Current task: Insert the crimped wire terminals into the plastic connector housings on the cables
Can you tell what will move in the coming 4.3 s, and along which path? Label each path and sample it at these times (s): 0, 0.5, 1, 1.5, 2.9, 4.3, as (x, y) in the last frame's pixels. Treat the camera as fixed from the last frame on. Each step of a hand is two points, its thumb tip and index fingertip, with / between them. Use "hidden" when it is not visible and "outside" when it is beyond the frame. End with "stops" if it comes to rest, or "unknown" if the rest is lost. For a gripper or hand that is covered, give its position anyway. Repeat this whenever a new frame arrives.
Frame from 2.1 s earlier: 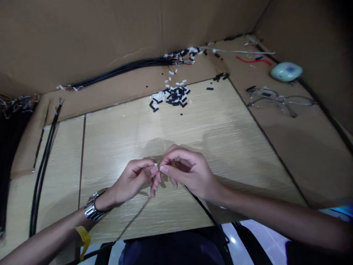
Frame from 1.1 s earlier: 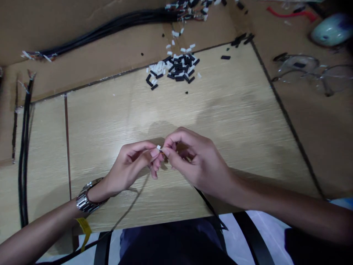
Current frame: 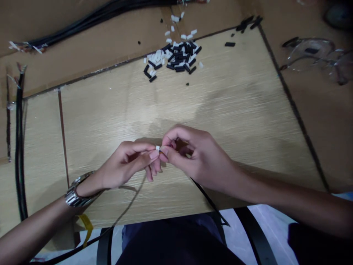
black cable with crimped wires: (210, 200) (212, 200) (208, 195) (205, 195) (205, 200) (198, 198)
small white connector housing: (158, 148) (158, 147) (159, 150) (156, 148) (161, 153) (162, 160)
left hand: (163, 153)/(163, 170) (168, 151)/(159, 173) (167, 154)/(158, 173) (162, 150)/(161, 168) (162, 159)/(158, 174) (162, 166)/(156, 180)
right hand: (160, 150)/(164, 154) (161, 150)/(166, 155) (160, 150)/(163, 160) (164, 150)/(164, 162) (167, 161)/(169, 168) (170, 166)/(177, 179)

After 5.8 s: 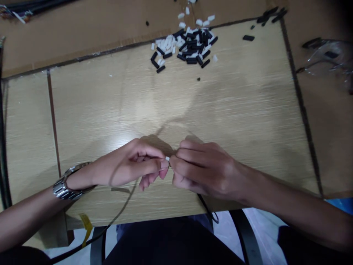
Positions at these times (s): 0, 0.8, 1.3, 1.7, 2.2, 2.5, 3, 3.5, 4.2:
black cable with crimped wires: (206, 208) (199, 201) (198, 202) (193, 205) (199, 209) (202, 208) (204, 210) stops
small white connector housing: (167, 159) (163, 148) (160, 142) (161, 144) (163, 147) (165, 148) (164, 148) (165, 149) (165, 151)
left hand: (164, 165)/(156, 182) (164, 152)/(162, 169) (164, 147)/(160, 164) (164, 148)/(161, 165) (164, 151)/(163, 169) (166, 153)/(164, 169) (166, 152)/(165, 168) (167, 154)/(164, 169) (162, 156)/(161, 171)
right hand: (173, 168)/(170, 171) (170, 158)/(175, 156) (181, 152)/(182, 158) (172, 158)/(165, 160) (178, 155)/(176, 165) (176, 155)/(180, 169) (176, 156)/(182, 170) (175, 155)/(175, 169) (175, 155)/(173, 167)

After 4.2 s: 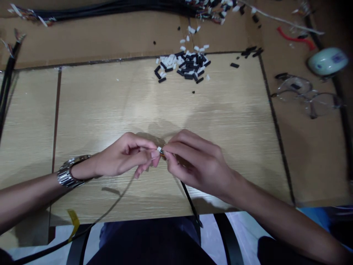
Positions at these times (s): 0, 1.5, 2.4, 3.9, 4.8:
black cable with crimped wires: (191, 203) (186, 197) (189, 205) stops
left hand: (157, 154)/(154, 167) (158, 155)/(153, 169) (162, 158)/(153, 170) (160, 159)/(149, 174) (158, 156)/(152, 170)
right hand: (168, 153)/(165, 164) (168, 153)/(170, 158) (174, 159)/(177, 175) (166, 159)/(171, 177) (170, 158)/(171, 170)

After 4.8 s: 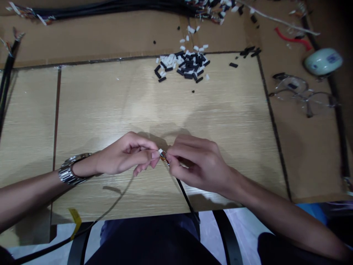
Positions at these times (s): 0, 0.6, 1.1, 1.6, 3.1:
black cable with crimped wires: (188, 201) (189, 203) (188, 203) (190, 206) (175, 195)
small white connector housing: (161, 151) (161, 152) (161, 152) (160, 154) (116, 89)
left hand: (159, 155)/(153, 168) (158, 157)/(152, 169) (157, 159)/(151, 169) (156, 160)/(148, 171) (119, 95)/(103, 104)
right hand: (170, 156)/(172, 168) (172, 155)/(173, 170) (168, 157)/(166, 165) (170, 156)/(173, 174) (152, 171)/(158, 179)

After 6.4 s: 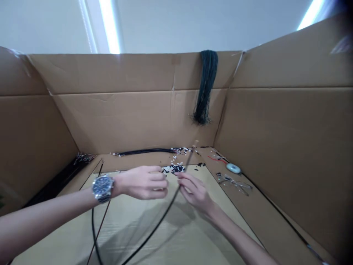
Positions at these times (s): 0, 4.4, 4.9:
black cable with crimped wires: (154, 230) (177, 163) (172, 155)
left hand: (168, 195)/(174, 191) (168, 177)/(172, 183) (173, 164)/(170, 180)
right hand: (180, 183)/(176, 181) (181, 170)/(178, 178) (180, 163)/(180, 161)

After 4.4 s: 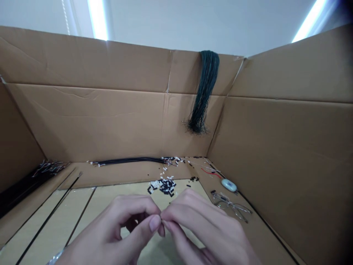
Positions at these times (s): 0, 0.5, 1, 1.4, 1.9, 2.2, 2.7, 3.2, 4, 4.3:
black cable with crimped wires: (162, 221) (154, 210) (155, 215) (147, 230) (135, 256) (151, 252) (147, 228) (145, 217) (164, 214) (164, 218)
short black sleeve: hidden (162, 209) (162, 212) (161, 214) (161, 216) (165, 216) (171, 215) (169, 205) (162, 210) (163, 215)
left hand: (149, 222)/(154, 230) (157, 207)/(150, 232) (150, 212)/(151, 232) unknown
right hand: (169, 216)/(164, 235) (167, 209)/(167, 213) unknown

